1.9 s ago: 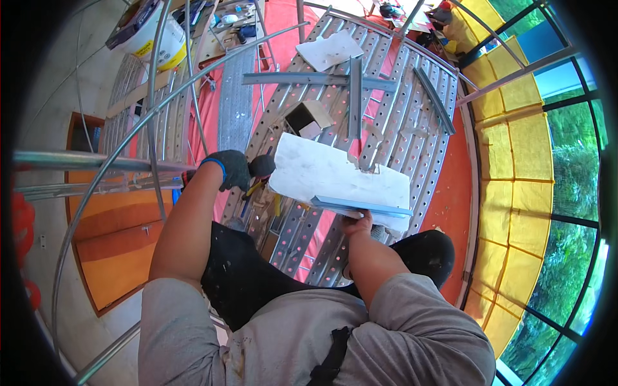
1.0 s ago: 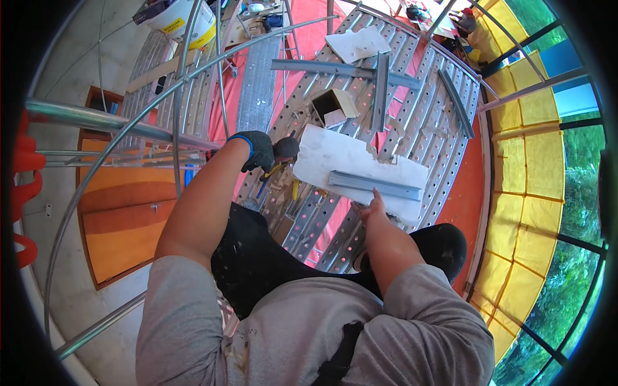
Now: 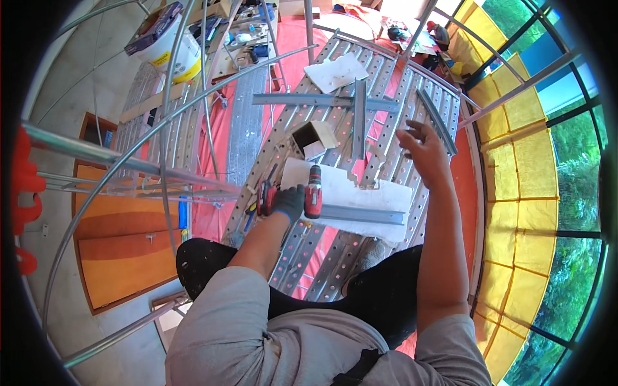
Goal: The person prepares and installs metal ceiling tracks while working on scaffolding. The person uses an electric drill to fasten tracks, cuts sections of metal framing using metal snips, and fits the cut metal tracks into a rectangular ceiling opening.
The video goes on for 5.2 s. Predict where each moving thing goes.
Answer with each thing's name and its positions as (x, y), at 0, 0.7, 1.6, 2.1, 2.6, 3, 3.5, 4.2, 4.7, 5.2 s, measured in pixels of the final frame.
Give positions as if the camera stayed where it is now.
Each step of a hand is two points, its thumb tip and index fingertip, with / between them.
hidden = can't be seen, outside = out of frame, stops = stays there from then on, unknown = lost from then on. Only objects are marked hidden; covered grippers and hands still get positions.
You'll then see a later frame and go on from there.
red cordless drill: (305, 198) (303, 178) stops
short metal track: (359, 120) (359, 120) (389, 115) (410, 123) stops
long metal track: (326, 100) (326, 100) (326, 100) (332, 100) (322, 98) (323, 110) (335, 146) (391, 128) (356, 142) (362, 134)
left hand: (300, 194)/(298, 188) (298, 107)/(296, 102) (378, 134)/(375, 133) (332, 103)/(330, 102) (311, 107)/(308, 102) (312, 122)/(313, 116) (321, 164)/(313, 138) (275, 208)/(263, 179) (273, 212)/(268, 190) (272, 206)/(275, 192)
right hand: (399, 128)/(408, 122) (393, 151)/(400, 144) (412, 161)/(416, 154) (409, 162)/(411, 152) (394, 153)/(396, 146) (365, 147)/(369, 137) (362, 110)/(357, 114) (359, 112)/(367, 110) (367, 119)/(375, 109) (381, 111)/(378, 112)

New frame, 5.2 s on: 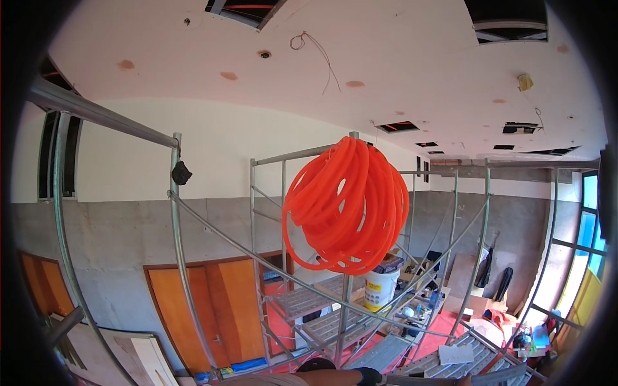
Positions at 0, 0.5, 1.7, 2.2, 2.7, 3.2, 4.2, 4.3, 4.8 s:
red cordless drill: (407, 379) (407, 379) (407, 379) (407, 379) outside outside (402, 349) (402, 348) (407, 352)
long metal track: (449, 380) outside (467, 372) (462, 366) (463, 355) (457, 355) (461, 358) (459, 357) (447, 353)
left hand: outside outside outside (395, 370)/(395, 361) outside outside (400, 356)/(401, 354) (400, 357)/(403, 353) (403, 364)/(408, 354)
right hand: (467, 375)/(466, 379) (475, 375)/(482, 376) (452, 361)/(455, 361) (475, 352)/(474, 352) (455, 364)/(461, 364) (445, 372)/(464, 367) (450, 371)/(468, 362) (449, 371)/(468, 362) (438, 373)/(454, 361)

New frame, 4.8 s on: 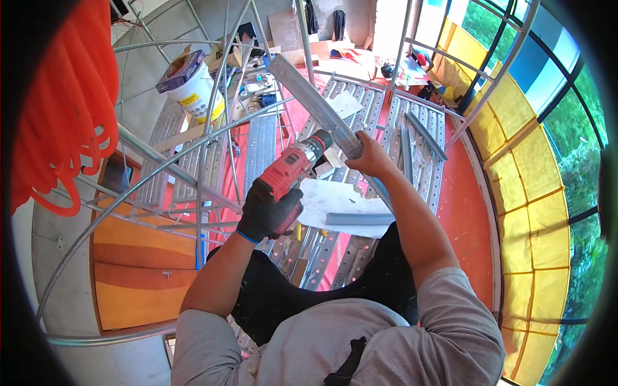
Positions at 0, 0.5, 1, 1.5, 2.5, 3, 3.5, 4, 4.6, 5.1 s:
red cordless drill: (290, 174) (288, 177) (297, 183) (291, 187) (290, 187) (284, 184) (301, 202) (315, 214) (300, 189) (181, 266)
long metal track: (340, 132) (336, 133) (339, 132) (341, 134) (344, 135) (349, 135) (362, 123) (355, 127) (357, 131) (379, 111)
left hand: (299, 191)/(292, 171) (299, 195)/(293, 183) (294, 198)/(291, 174) (306, 205)/(300, 175) (301, 204)/(296, 182) (297, 201)/(292, 178) (303, 207)/(301, 200) (314, 211)/(311, 209) (291, 204)/(291, 198) (195, 261)/(195, 262)
right hand: (347, 160)/(355, 134) (341, 164)/(353, 134) (351, 162)/(357, 135) (354, 164)/(361, 139) (355, 164)/(361, 137) (357, 162)/(365, 134) (362, 149)/(376, 121) (359, 149)/(369, 120) (350, 145)/(356, 121) (380, 139)/(389, 117)

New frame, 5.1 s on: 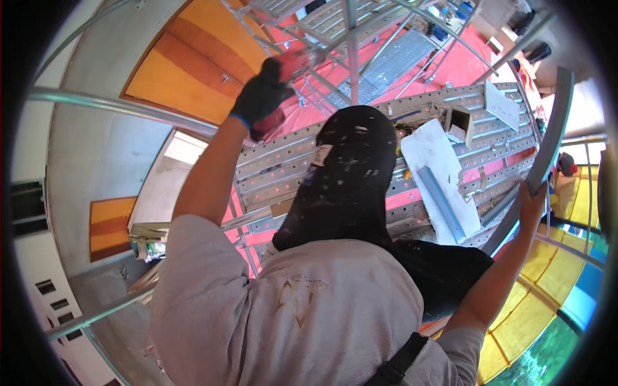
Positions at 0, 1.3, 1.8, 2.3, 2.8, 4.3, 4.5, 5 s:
red cordless drill: (282, 79) (268, 188) hidden hidden hidden hidden hidden hidden
long metal track: (543, 164) (507, 134) (506, 134) (507, 149) (498, 138) (522, 147) (518, 149) (513, 142)
yellow-handled metal snips: (403, 162) (403, 162) (403, 162) (403, 162) (403, 162) (467, 151) (471, 161) (471, 155)
left hand: (291, 87)/(289, 88) (312, 62)/(315, 53) (476, 36)/(477, 44) (407, 134)/(399, 112) (394, 157)/(393, 117) (449, 181)/(451, 167) (444, 190)/(458, 167) (444, 182)/(456, 159)
right hand: (524, 180)/(541, 176) (510, 167)/(520, 136) (501, 163)/(530, 147) (507, 180)/(522, 176) (500, 173)/(517, 168) (514, 177)/(532, 174) (514, 180)/(531, 176) (510, 176)/(527, 170)

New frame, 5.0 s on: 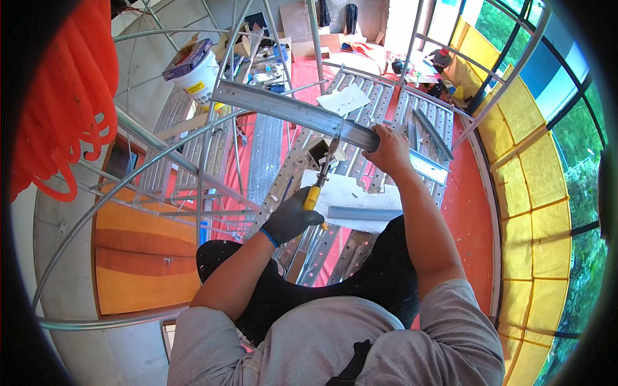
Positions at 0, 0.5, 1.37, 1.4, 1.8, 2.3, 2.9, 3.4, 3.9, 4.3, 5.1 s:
long metal track: (343, 129) (343, 131) (341, 134) (342, 133) (355, 128) (346, 135) (351, 145) (343, 147) (344, 139) (316, 147) (300, 160)
yellow-handled metal snips: (320, 179) (322, 181) (322, 184) (324, 184) (323, 193) (298, 201) (307, 205) (314, 213) stops
left hand: (320, 217)/(316, 192) (328, 215)/(318, 199) (319, 220)/(318, 201) (321, 222)/(320, 201) (322, 221)/(320, 211) (306, 213)/(296, 211) (314, 210)/(312, 206) (324, 237)/(313, 212) (308, 149)/(313, 152) (276, 118)/(281, 120) (283, 147)/(283, 135)
right hand: (367, 149)/(373, 129) (371, 149)/(373, 130) (370, 150)/(372, 131) (371, 150)/(373, 131) (376, 151)/(383, 130) (372, 158)/(376, 134) (373, 166)/(372, 160) (367, 171)/(357, 163) (372, 161)/(368, 149) (345, 164)/(337, 132) (316, 185)/(320, 135)

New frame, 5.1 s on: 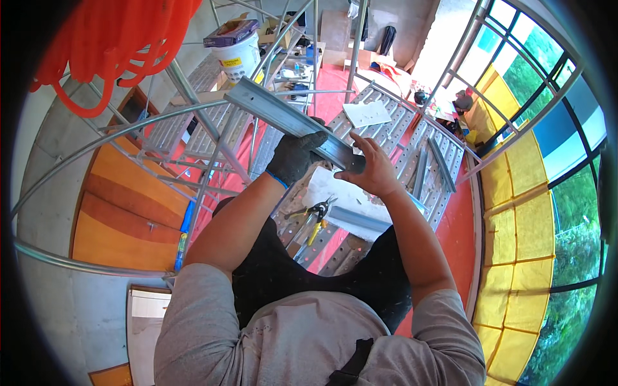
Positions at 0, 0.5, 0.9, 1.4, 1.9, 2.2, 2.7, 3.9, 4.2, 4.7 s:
long metal track: (330, 148) (337, 149) (367, 131) (365, 137) (368, 141) (368, 145) (384, 128) (369, 139) stops
yellow-handled metal snips: (318, 212) (318, 212) (318, 212) (318, 212) (318, 212) (319, 211) (325, 154) (343, 177) stops
left hand: (320, 131)/(320, 121) (310, 121)/(314, 115) (325, 195)/(307, 167) (316, 234)/(298, 205) (321, 235)/(301, 204) (319, 231)/(301, 206) (331, 173)/(326, 173) (338, 211)/(337, 193) (329, 213)/(331, 193) (330, 214)/(330, 195)
right hand: (339, 174)/(353, 132) (351, 171)/(360, 144) (372, 154)/(387, 134) (376, 159)/(384, 139) (374, 161)/(384, 141) (377, 165)/(386, 148) (382, 148)/(397, 133) (381, 160)/(388, 140) stops

